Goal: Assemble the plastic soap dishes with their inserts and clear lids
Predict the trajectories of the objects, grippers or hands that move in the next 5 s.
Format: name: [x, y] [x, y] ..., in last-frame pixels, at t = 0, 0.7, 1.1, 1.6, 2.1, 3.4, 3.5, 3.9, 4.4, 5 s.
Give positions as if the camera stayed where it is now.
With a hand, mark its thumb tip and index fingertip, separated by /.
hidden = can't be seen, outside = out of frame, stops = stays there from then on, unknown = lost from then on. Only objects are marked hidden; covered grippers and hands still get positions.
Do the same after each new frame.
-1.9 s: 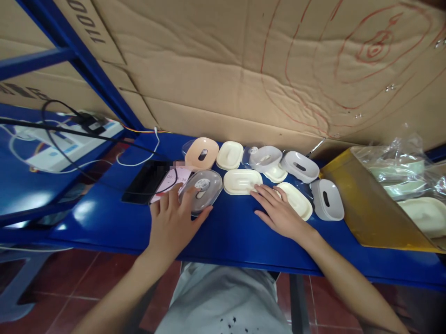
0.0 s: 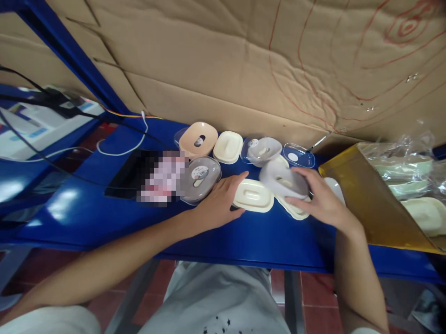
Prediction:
cream soap dish base: [253, 195] [253, 208] [253, 207] [254, 207] [255, 206] hidden hidden hidden hidden hidden
grey slotted insert: [284, 180] [254, 194] [251, 192] [248, 192] [252, 194] [255, 199] [254, 198] [255, 202] [253, 201] [248, 193]
clear lid with sticker: [254, 151] [254, 151] [254, 151] [254, 151] [253, 152] [257, 196] [257, 191] [256, 198] [254, 197] [248, 190]
left hand: [240, 208]/[248, 173] [240, 210]/[250, 175] [242, 208]/[251, 185] [241, 207]/[250, 188] [244, 209]/[250, 188] [243, 212]/[253, 176] [243, 212]/[253, 173] [245, 217]/[255, 176] [248, 218]/[257, 186] [243, 207]/[248, 195]
right hand: [286, 197]/[291, 168] [257, 213]/[256, 183] [256, 210]/[249, 190] [255, 211]/[248, 194] [251, 165]/[246, 150] [265, 220]/[260, 193] [267, 213]/[264, 189] [264, 217]/[258, 193] [261, 218]/[255, 193] [294, 188]/[289, 179]

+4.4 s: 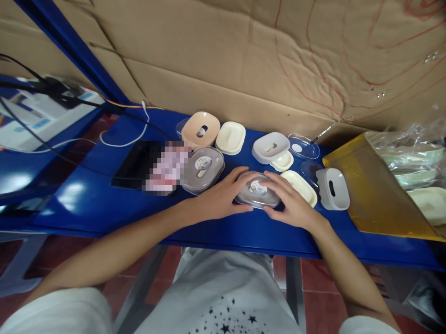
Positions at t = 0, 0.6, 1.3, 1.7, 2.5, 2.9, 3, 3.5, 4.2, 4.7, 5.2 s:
grey slotted insert: [256, 191] [252, 183] [239, 174] stops
clear lid with sticker: [256, 187] [252, 180] [239, 172] [242, 169] stops
cream soap dish base: [300, 188] [300, 188] [300, 188] [300, 188] [275, 213] [274, 211] [273, 208] hidden hidden hidden hidden
grey slotted insert: [332, 188] [332, 188] [330, 188] [319, 186] [276, 202] [276, 201] [283, 195] [273, 202] [270, 209] [268, 206] [268, 202]
left hand: [251, 208]/[260, 176] [246, 197]/[251, 185] [252, 201]/[259, 187] [253, 220]/[262, 217] [255, 217]/[269, 211] [257, 212]/[269, 203] [257, 211]/[268, 201] [255, 214]/[260, 197] [252, 225]/[268, 209] [249, 222]/[264, 209] [253, 221]/[265, 206]
right hand: [264, 207]/[258, 183] [297, 178]/[292, 169] [314, 182]/[324, 166] [308, 185]/[313, 166] [280, 217]/[275, 182] [285, 224]/[278, 188] [289, 221]/[284, 186] [280, 226]/[272, 194] [281, 231]/[268, 200] [275, 224]/[260, 203] [286, 187]/[277, 169]

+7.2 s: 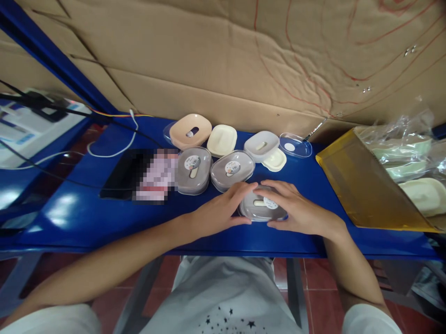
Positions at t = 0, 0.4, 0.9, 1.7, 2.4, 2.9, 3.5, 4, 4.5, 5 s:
grey slotted insert: [262, 205] [257, 207] [258, 208] [248, 209] [316, 187] stops
clear lid with sticker: [264, 201] [262, 202] [262, 204] [255, 205] [319, 183] stops
cream soap dish base: [275, 161] [275, 161] [275, 161] [275, 161] [274, 159] [275, 193] [259, 200] [260, 203] [261, 212] [257, 211]
grey slotted insert: [261, 146] [261, 146] [261, 146] [261, 146] [261, 146] [261, 146] [261, 147] [277, 168] [273, 173] [267, 196]
left hand: [250, 223]/[259, 184] [250, 222]/[260, 186] [249, 223]/[260, 187] [248, 223]/[259, 187] [245, 214]/[258, 196] [247, 214]/[258, 196] [248, 223]/[248, 215] [245, 218]/[245, 215] [245, 227]/[246, 222] [247, 216]/[246, 210]
right hand: [270, 222]/[253, 193] [268, 221]/[251, 192] [267, 222]/[250, 193] [267, 225]/[249, 194] [270, 182]/[270, 160] [280, 209]/[271, 205] [268, 174]/[261, 159] [265, 181]/[276, 179] [270, 188]/[275, 183] [270, 216]/[267, 196]

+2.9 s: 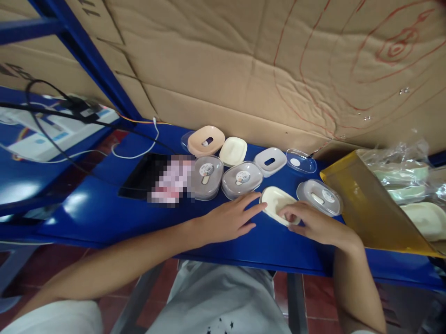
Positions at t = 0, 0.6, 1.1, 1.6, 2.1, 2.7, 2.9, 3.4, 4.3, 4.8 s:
cream soap dish base: [280, 205] [265, 210] [266, 213] [266, 223] [263, 221] hidden hidden hidden hidden hidden
grey slotted insert: [270, 161] [270, 160] [284, 180] [280, 185] [275, 206] [263, 211] [263, 211] [266, 214] [265, 216] [269, 223]
clear lid with sticker: [301, 161] [301, 161] [301, 161] [301, 161] [301, 161] [301, 161] [301, 161] [302, 160] [281, 189] [282, 200]
left hand: [254, 223]/[266, 206] [254, 233]/[254, 224] [251, 227]/[251, 223] [251, 236]/[252, 231] [253, 225]/[252, 219] [256, 227]/[267, 202] [256, 227]/[265, 198] [255, 230]/[265, 203] [253, 232]/[264, 200] [255, 236]/[265, 214]
right hand: [286, 221]/[277, 216] [275, 186]/[269, 171] [271, 192]/[282, 191] [277, 199]/[281, 195] [276, 227]/[274, 206] [263, 229]/[256, 206] [262, 228]/[253, 207] [285, 171]/[291, 160] [284, 187]/[281, 176] [288, 208]/[286, 196]

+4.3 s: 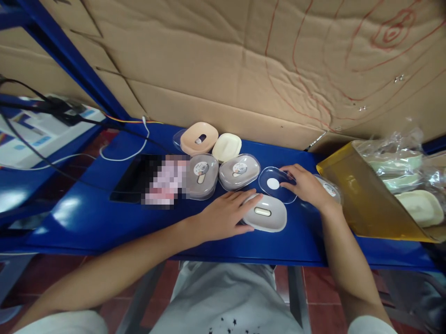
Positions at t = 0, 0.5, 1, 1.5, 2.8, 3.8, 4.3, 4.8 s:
grey slotted insert: [263, 212] [267, 219] [267, 210] [266, 208] [261, 208] [274, 191] [275, 178] [295, 160]
clear lid with sticker: [278, 185] [279, 196] [269, 203] [267, 204] [262, 205] [274, 188] [276, 175] [295, 156]
left hand: [253, 229]/[262, 197] [255, 233]/[264, 211] [253, 223]/[258, 198] [255, 221]/[261, 190] [253, 219]/[261, 188] [251, 206]/[258, 189] [247, 196]/[253, 190] [250, 202]/[254, 199]
right hand: [282, 182]/[278, 172] [286, 204]/[284, 192] [279, 221]/[276, 207] [265, 220]/[261, 209] [259, 222]/[250, 212] [270, 203]/[271, 179] [272, 185]/[275, 166] [253, 153]/[249, 133]

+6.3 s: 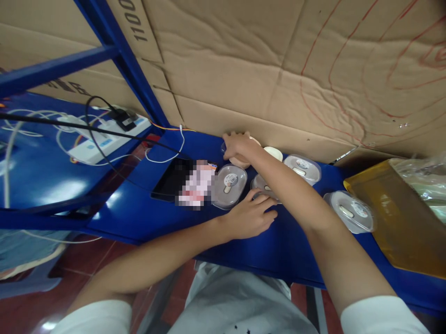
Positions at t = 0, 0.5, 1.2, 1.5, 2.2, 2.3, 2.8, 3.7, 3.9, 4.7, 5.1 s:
grey slotted insert: [263, 186] [272, 188] [274, 188] [273, 192] [275, 188] [277, 185] stops
clear lid with sticker: [263, 185] [273, 185] [274, 185] [273, 188] [276, 185] [277, 181] stops
cream soap dish base: [273, 155] [273, 155] [281, 162] [282, 166] [307, 214] [305, 221] [280, 236] [277, 223] [278, 220] hidden hidden
peach slotted insert: [245, 152] [255, 158] [259, 157] [259, 157] [259, 157] [259, 157] [259, 157] [255, 144] [291, 181] [279, 212] [282, 214]
clear lid with sticker: [228, 147] [239, 148] [246, 151] stops
left hand: [272, 219]/[273, 216] [271, 220]/[272, 217] [272, 216]/[284, 205] [271, 213]/[270, 209] [272, 208]/[272, 203] [277, 217]/[283, 208] [272, 235]/[281, 232] [274, 250]/[280, 221] [266, 236]/[281, 217] [274, 232]/[282, 199] [271, 234]/[281, 212]
right hand: [224, 160]/[222, 141] [240, 158]/[236, 141] [270, 160]/[279, 163] [278, 173]/[278, 173] [313, 240]/[305, 235] [316, 250]/[305, 242] [306, 213]/[294, 216] [251, 160]/[256, 131] [291, 203]/[293, 163] [274, 233]/[274, 203] [276, 181]/[272, 167]

